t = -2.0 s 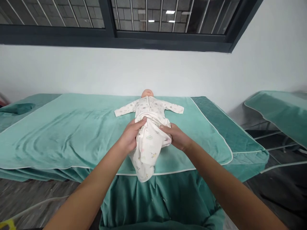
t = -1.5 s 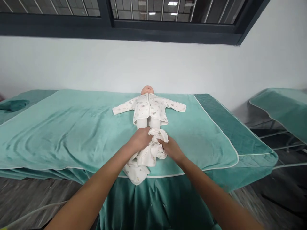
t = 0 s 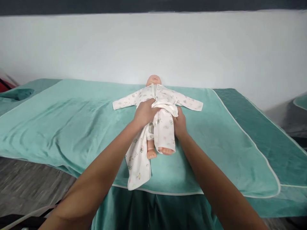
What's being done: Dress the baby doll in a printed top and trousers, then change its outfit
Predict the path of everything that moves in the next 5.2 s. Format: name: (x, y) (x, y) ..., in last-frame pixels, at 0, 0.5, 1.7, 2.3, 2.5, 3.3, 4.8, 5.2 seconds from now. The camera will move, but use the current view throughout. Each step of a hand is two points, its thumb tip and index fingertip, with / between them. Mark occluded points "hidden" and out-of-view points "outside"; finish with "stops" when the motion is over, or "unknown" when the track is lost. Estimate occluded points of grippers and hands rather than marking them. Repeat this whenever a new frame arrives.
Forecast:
white printed baby trousers: (154, 131) (149, 132) (151, 134) (153, 131) (154, 131) (154, 130) (160, 152) (163, 149)
left hand: (160, 108)/(158, 108) (147, 112)/(149, 111) (143, 129)/(148, 126) (144, 117)/(145, 120) (147, 129)/(145, 129) unknown
right hand: (171, 113)/(172, 112) (164, 118)/(163, 111) (152, 106)/(156, 108) (149, 112)/(147, 109) (150, 110)/(150, 108) (149, 115)/(145, 111) (153, 142)/(164, 132) (152, 140)/(159, 137)

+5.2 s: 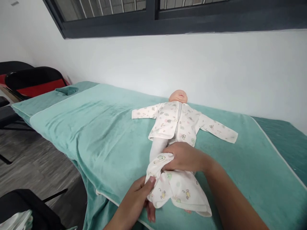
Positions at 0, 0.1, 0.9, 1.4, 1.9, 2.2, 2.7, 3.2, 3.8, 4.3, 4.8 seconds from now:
white printed baby trousers: (174, 184) (174, 180) (163, 169) (167, 169) (158, 159) (162, 158) (158, 166) (164, 159) (162, 164) (165, 161) (165, 162)
left hand: (156, 172)/(157, 190) (156, 164)/(156, 179) (155, 122)/(150, 134) (153, 156)/(151, 169) (148, 133)/(144, 141) (151, 125)/(148, 132) (150, 148)/(143, 157) (150, 135)/(148, 140) (148, 137)/(147, 143) (146, 139)/(144, 147) (148, 128)/(147, 132)

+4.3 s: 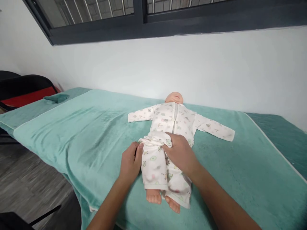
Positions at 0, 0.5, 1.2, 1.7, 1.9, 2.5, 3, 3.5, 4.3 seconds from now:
white printed baby top: (174, 119) (174, 119) (174, 119) (176, 123) (173, 123) (171, 126) (170, 124) (173, 127) (173, 127)
left hand: (142, 144)/(140, 153) (143, 133)/(143, 137) (166, 133)/(165, 129) unknown
right hand: (165, 143)/(163, 145) (158, 154)/(157, 149) (177, 136)/(179, 138) (190, 132)/(191, 140) (207, 127)/(205, 136) (239, 154)/(236, 161) (206, 150)/(202, 141) (187, 147)/(184, 133) (184, 152)/(181, 153)

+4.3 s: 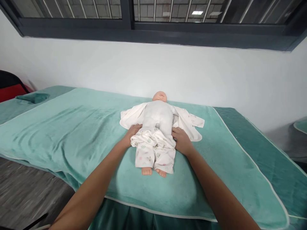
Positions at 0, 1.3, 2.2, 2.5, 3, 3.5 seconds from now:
left hand: (144, 134)/(144, 135) (141, 133)/(141, 134) (138, 143)/(138, 141) (140, 135)/(139, 134) (138, 121)/(136, 121) (140, 124)/(141, 127)
right hand: (170, 137)/(168, 138) (169, 142)/(172, 141) (169, 140)/(173, 141) (170, 136)/(174, 138) (175, 125)/(178, 128) (170, 126)/(171, 129)

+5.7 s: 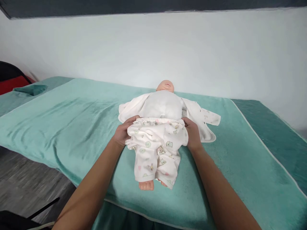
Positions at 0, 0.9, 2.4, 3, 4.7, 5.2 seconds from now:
white printed baby trousers: (157, 148) (158, 147) (158, 144) (159, 143) (159, 136) (160, 136)
left hand: (138, 123)/(136, 125) (146, 117)/(142, 117) (147, 102)/(146, 104) (154, 97)/(152, 100) (153, 103)/(158, 94) (146, 112)/(149, 107)
right hand: (178, 124)/(178, 125) (178, 124)/(179, 119) (177, 108)/(180, 109) (175, 101)/(177, 104) (172, 102)/(167, 97) (176, 112)/(175, 112)

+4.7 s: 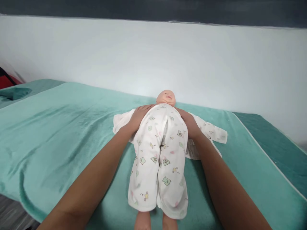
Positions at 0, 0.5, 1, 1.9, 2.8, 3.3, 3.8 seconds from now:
left hand: (153, 115)/(158, 106) (145, 127)/(148, 120) unknown
right hand: (175, 116)/(169, 110) (180, 129)/(178, 128) (178, 135)/(175, 127) (177, 133)/(175, 127) (173, 134)/(172, 129) unknown

